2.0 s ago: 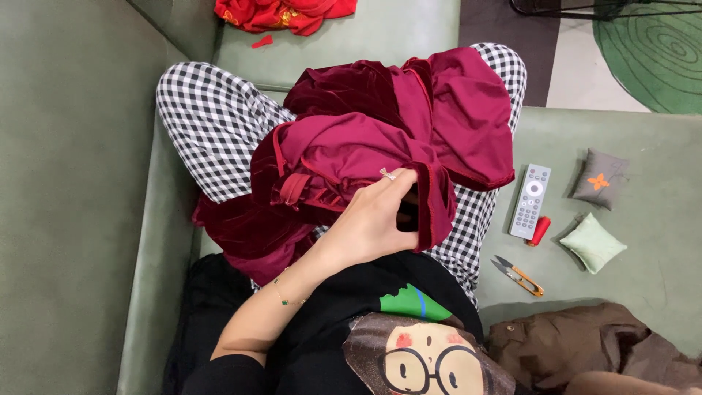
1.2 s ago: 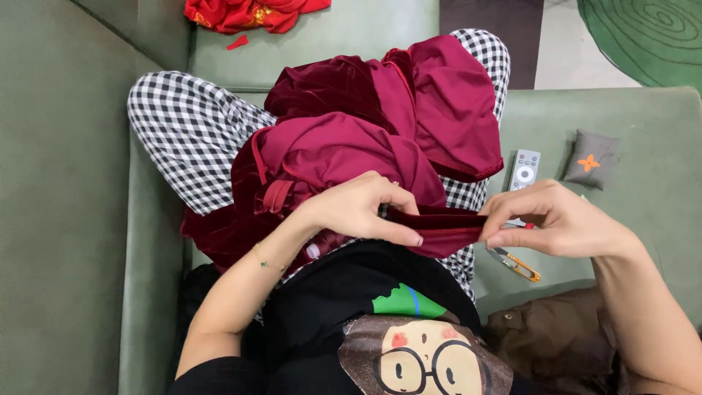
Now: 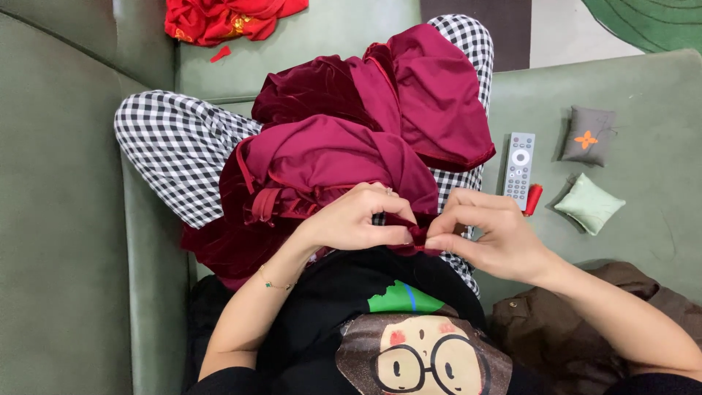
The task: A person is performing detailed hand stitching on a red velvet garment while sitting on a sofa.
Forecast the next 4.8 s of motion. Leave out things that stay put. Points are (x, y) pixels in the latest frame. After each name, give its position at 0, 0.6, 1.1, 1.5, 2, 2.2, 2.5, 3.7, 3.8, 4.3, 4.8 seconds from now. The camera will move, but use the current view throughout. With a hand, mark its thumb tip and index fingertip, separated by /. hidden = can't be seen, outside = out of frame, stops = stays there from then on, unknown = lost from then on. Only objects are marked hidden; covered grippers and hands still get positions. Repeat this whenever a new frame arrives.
dark red velvet garment: (342, 148) (343, 150) (347, 149) (347, 148) (344, 148) (339, 151) (331, 154) (323, 157) (321, 158) (332, 154) (335, 154)
sewing needle: (435, 223) (429, 234) (428, 235) (427, 235) (426, 235) hidden hidden (427, 275) (448, 261) (439, 217) (442, 220)
left hand: (414, 237)/(414, 235) (408, 248)/(403, 241) (417, 245)/(419, 240) (410, 240)/(416, 236) (414, 227)/(410, 226) (396, 237)/(414, 236) (380, 226)/(378, 199) (404, 230)/(405, 212) (396, 226)/(376, 233) (393, 231)/(392, 232) (398, 232)/(397, 224)
right hand: (429, 240)/(430, 242) (454, 239)/(471, 241) (433, 230)/(446, 238) (439, 230)/(455, 235) (408, 248)/(414, 203) (427, 228)/(429, 231) (445, 274)/(450, 284) (437, 270)/(441, 270) (451, 255)/(454, 257) (454, 219)/(454, 219) (461, 220)/(451, 218)

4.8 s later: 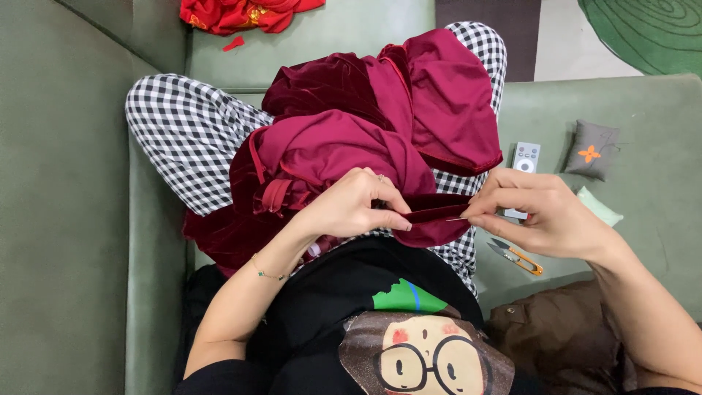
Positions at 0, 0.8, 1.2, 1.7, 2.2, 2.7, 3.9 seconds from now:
sewing needle: (456, 219) (446, 219) (440, 226) (432, 236) (436, 233) hidden (460, 230)
left hand: (410, 229)/(409, 221) (407, 219)/(405, 219) (420, 221)/(423, 219) (418, 225)/(424, 221) (415, 236)/(418, 229) (426, 234)/(430, 229) (427, 232)/(432, 235)
right hand: (476, 220)/(466, 217) (450, 215)/(449, 214) (441, 239)/(445, 241) (459, 249)/(467, 246) (463, 237)/(479, 237) (448, 231)/(460, 237) (493, 221)/(507, 219)

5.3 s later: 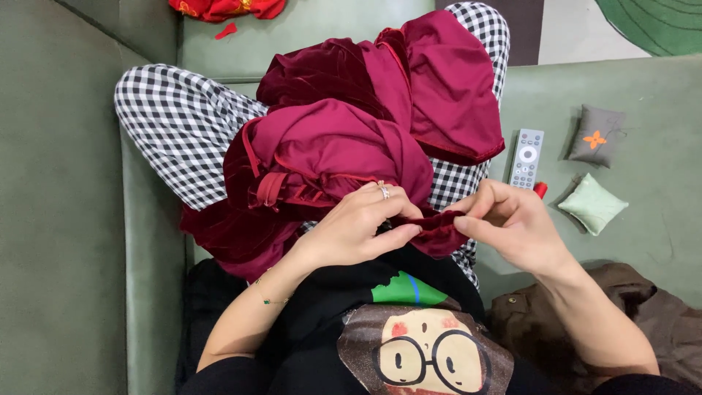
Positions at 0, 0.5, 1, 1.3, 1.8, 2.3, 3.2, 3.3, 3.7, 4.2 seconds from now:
dark red velvet garment: (351, 137) (350, 139) (350, 139) (344, 140) (339, 141) (337, 145) (340, 146) (340, 143) stops
sewing needle: hidden hidden (419, 229) (423, 246) (429, 278) (466, 297) (555, 343) (567, 341) (434, 234) (460, 197)
left hand: (417, 227)/(419, 222) (414, 229)/(419, 226) (414, 218)/(414, 213) (403, 218)/(412, 214) (404, 223)/(405, 171) (404, 207)/(394, 159) (393, 158)/(393, 150) (391, 154)/(391, 147) (436, 196)/(434, 166) (420, 197)/(416, 201)
right hand: (454, 223)/(467, 225) (443, 217)/(448, 218) (413, 240)/(422, 206) (415, 208)/(423, 209) (429, 293)/(433, 284) (487, 380)/(487, 373) (553, 349)/(562, 350) (556, 344)/(573, 344) (440, 230)/(439, 230) (471, 198)/(468, 198)

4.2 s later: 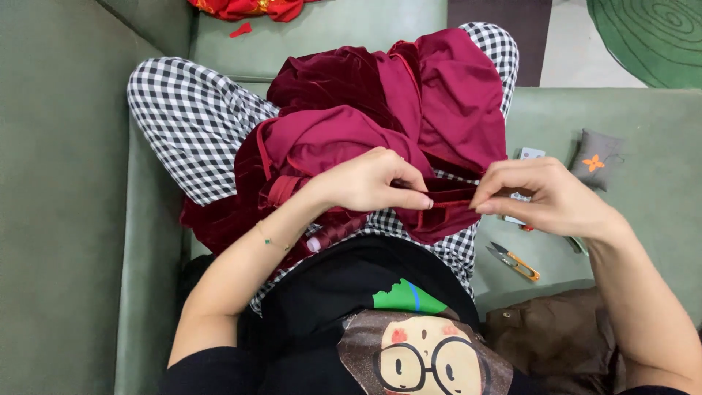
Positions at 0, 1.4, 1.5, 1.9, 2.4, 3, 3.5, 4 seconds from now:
sewing needle: (468, 207) (419, 227) (418, 229) hidden hidden hidden hidden (316, 214)
left hand: (429, 205)/(424, 209) (422, 222)/(428, 214) (418, 220)/(422, 212) (380, 214)/(407, 216) (387, 205)/(385, 148) (392, 242)/(393, 220) (420, 291)/(418, 291) (291, 206)/(289, 209)
right hand: (480, 209)/(476, 210) (445, 211)/(436, 205) (436, 219)/(428, 210) (416, 210)/(414, 212) (452, 311)/(446, 309) (435, 283)/(432, 282) (429, 288)/(424, 282) (502, 263)/(515, 267)

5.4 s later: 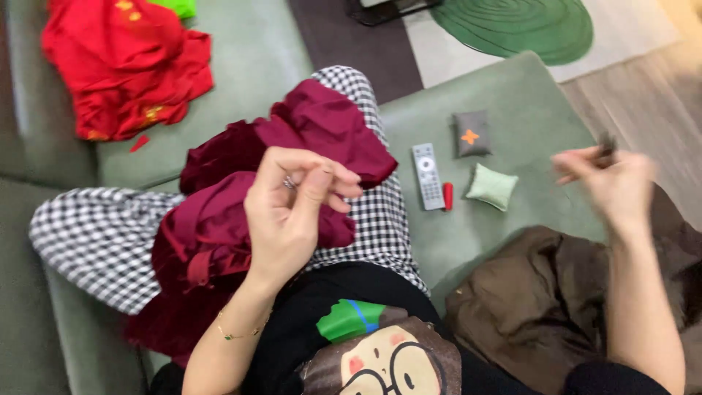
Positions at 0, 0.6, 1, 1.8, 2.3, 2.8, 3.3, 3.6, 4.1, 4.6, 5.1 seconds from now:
sewing needle: hidden hidden hidden hidden (293, 248) (230, 302) (191, 312) (188, 313) (185, 319) (180, 326) (174, 336)
orange thread snips: (607, 154) (553, 186) (539, 197) stops
left hand: (328, 170)/(330, 169) (486, 185)/(487, 191) (495, 191)/(494, 195) (438, 168)/(433, 152) (292, 259)/(270, 244) (234, 317)/(206, 315) (196, 325)/(204, 319) (195, 328)/(203, 315) (201, 338)/(193, 320) (175, 333)/(175, 339) (171, 336)/(161, 334)
right hand: (550, 167)/(556, 166) (549, 192)/(561, 177) (512, 189)/(514, 184) (459, 148)/(466, 157) (293, 231)/(300, 236) (231, 286)/(226, 282) (245, 308)/(247, 308) (245, 313)/(252, 316) (219, 317)/(221, 315) (189, 323)/(167, 300) (214, 327)/(206, 318)

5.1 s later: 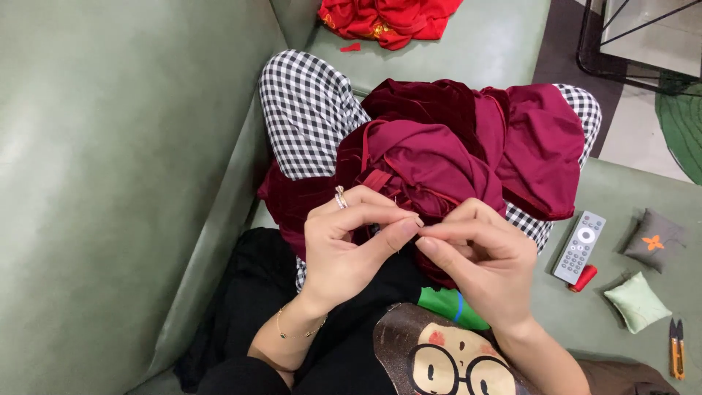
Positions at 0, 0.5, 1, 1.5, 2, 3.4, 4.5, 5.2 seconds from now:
sewing needle: (420, 226) (428, 219) (431, 222) (446, 256) (441, 241) (439, 243) (447, 252) (417, 208)
left hand: (415, 223)/(413, 217) (423, 223)/(419, 217) (428, 224)/(427, 215) (441, 255)/(428, 227) (441, 258)/(437, 245) (436, 250)/(435, 249) (442, 255)/(440, 252) (409, 204)/(406, 206)
right hand: (421, 239)/(425, 228) (441, 251)/(444, 219) (454, 248)/(472, 240) (451, 256)/(471, 254) (439, 256)/(447, 251) (432, 252)/(444, 258) (418, 277)/(441, 228) (488, 168)/(479, 180)

